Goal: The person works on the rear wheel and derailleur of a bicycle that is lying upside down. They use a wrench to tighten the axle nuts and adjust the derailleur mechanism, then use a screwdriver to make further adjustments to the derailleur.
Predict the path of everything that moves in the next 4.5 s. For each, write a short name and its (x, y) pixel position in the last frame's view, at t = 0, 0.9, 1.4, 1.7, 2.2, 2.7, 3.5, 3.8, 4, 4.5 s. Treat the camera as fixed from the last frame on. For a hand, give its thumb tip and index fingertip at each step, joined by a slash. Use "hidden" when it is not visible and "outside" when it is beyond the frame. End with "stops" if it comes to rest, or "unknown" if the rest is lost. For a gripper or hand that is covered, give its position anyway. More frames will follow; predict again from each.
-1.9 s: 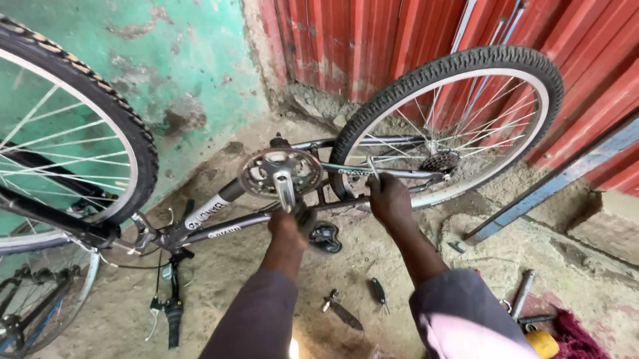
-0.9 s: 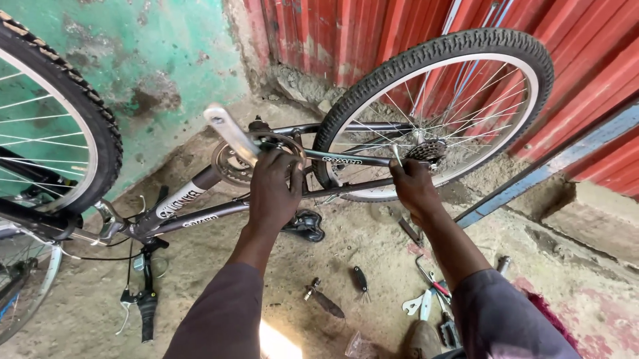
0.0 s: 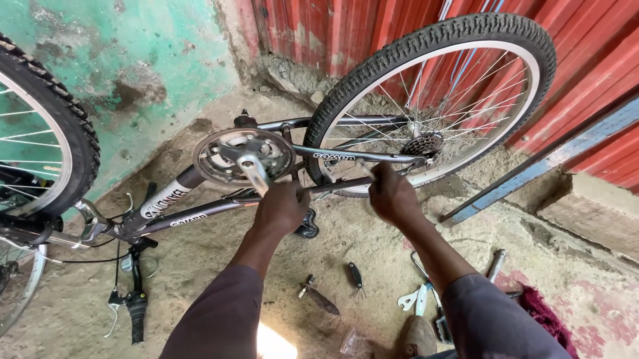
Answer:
silver combination wrench: (366, 169) (371, 201) (373, 186) (367, 207) (372, 231) stops
left hand: (304, 190)/(301, 197) (303, 198)/(295, 174) (326, 206)/(323, 216) (314, 184)/(326, 199) (326, 190)/(332, 200) (319, 193)/(328, 198) (326, 195)/(331, 201) (322, 191)/(331, 192) (324, 201)/(342, 195) (336, 180)/(337, 192)
right hand: (370, 184)/(371, 177) (384, 213)/(380, 210) (380, 202)/(375, 196) (381, 210)/(380, 210) (376, 203)/(378, 201) (364, 201)/(361, 181) (359, 211)/(365, 180) stops

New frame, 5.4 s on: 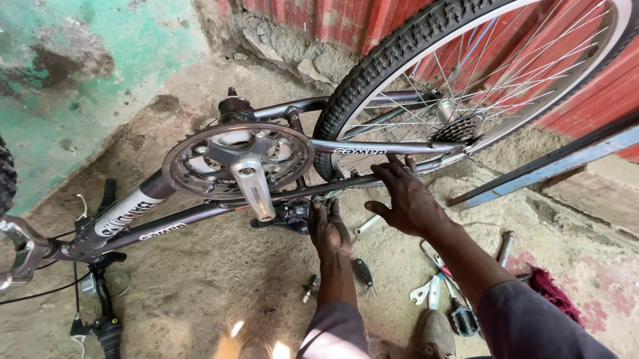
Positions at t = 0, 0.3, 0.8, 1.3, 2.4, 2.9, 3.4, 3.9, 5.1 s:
left hand: (315, 206)/(316, 199) (310, 207)/(314, 198) (334, 196)/(348, 188) (342, 173)/(343, 182) (307, 197)/(309, 195) (302, 192)/(306, 185) (302, 193)/(305, 182) (304, 185)/(308, 175) (290, 209)/(294, 203)

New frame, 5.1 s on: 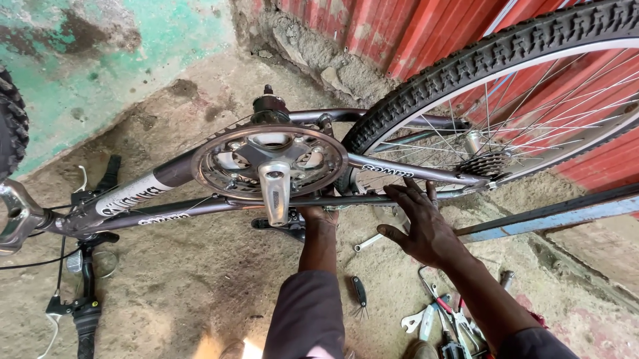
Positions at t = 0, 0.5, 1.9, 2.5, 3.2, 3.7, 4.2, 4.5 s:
black folding hex key set: (360, 292) (360, 292) (360, 292) (359, 288) (418, 25) outside outside (360, 37)
left hand: (294, 212)/(299, 206) (300, 208)/(305, 204) (322, 211)/(326, 209) (353, 290)/(350, 289) (401, 13)/(396, 28) outside outside (333, 39)/(336, 50)
right hand: (377, 231)/(383, 191) (401, 235)/(405, 199) (413, 235)/(413, 228) (355, 264)/(351, 270) (422, 47)/(410, 43) outside outside (356, 41)/(354, 50)

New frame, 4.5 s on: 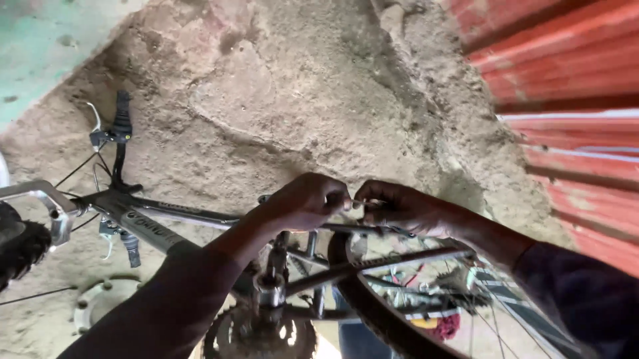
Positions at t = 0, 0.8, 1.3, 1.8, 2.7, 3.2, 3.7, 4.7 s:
black folding hex key set: (370, 204) (364, 204) (365, 205) (373, 207) (383, 207) (382, 190) (353, 217) (355, 210)
left hand: (340, 205)/(340, 209) (323, 238)/(334, 209) (326, 233)/(330, 212) (332, 219)/(343, 215) (348, 236)/(344, 217) (348, 231)/(345, 216) (342, 232)/(338, 218) (335, 226)/(331, 211)
right hand: (362, 213)/(360, 206) (357, 194)/(361, 204) (358, 194)/(362, 206) (357, 197)/(369, 208) (370, 204)/(372, 202) (368, 184)/(375, 182) (351, 205)/(351, 211) (354, 207)/(359, 212)

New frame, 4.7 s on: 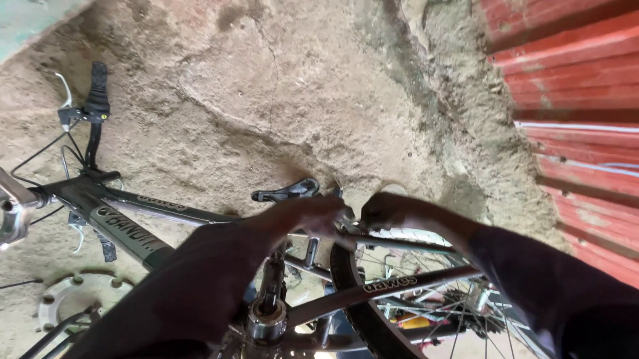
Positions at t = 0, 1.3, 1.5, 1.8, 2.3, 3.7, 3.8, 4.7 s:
black folding hex key set: (363, 225) (352, 193) (370, 196) (378, 196) (378, 217) (369, 225) (366, 223) (363, 226)
left hand: (348, 247)/(341, 228) (352, 167)/(352, 166) (363, 166)/(363, 171) (360, 180)/(362, 180) (352, 238)/(352, 226) (353, 248)/(347, 232) (354, 247)/(346, 232) (349, 254)/(352, 233)
right hand: (367, 225)/(370, 229) (358, 199)/(354, 177) (373, 186)/(362, 177) (374, 207)/(365, 185) (371, 214)/(373, 216) (372, 222)/(383, 228) (373, 223)/(374, 220) (360, 232)/(359, 231)

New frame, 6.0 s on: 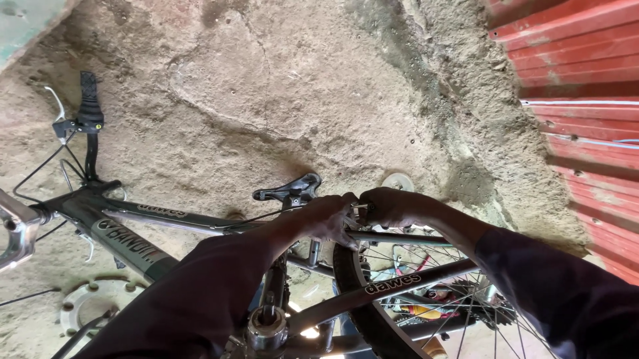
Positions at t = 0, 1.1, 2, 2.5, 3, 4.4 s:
black folding hex key set: (361, 211) (362, 209) (369, 214) (369, 220) (367, 219) (425, 149)
left hand: (356, 195)/(355, 209) (359, 205)/(357, 210) (355, 249)/(350, 210) (357, 230)/(352, 206) (359, 251)/(354, 205) (357, 250)/(361, 200)
right hand: (364, 220)/(359, 215) (364, 218)/(363, 216) (364, 233)/(355, 216) (363, 237)/(354, 223) (365, 234)/(352, 223) (416, 164)/(410, 153)

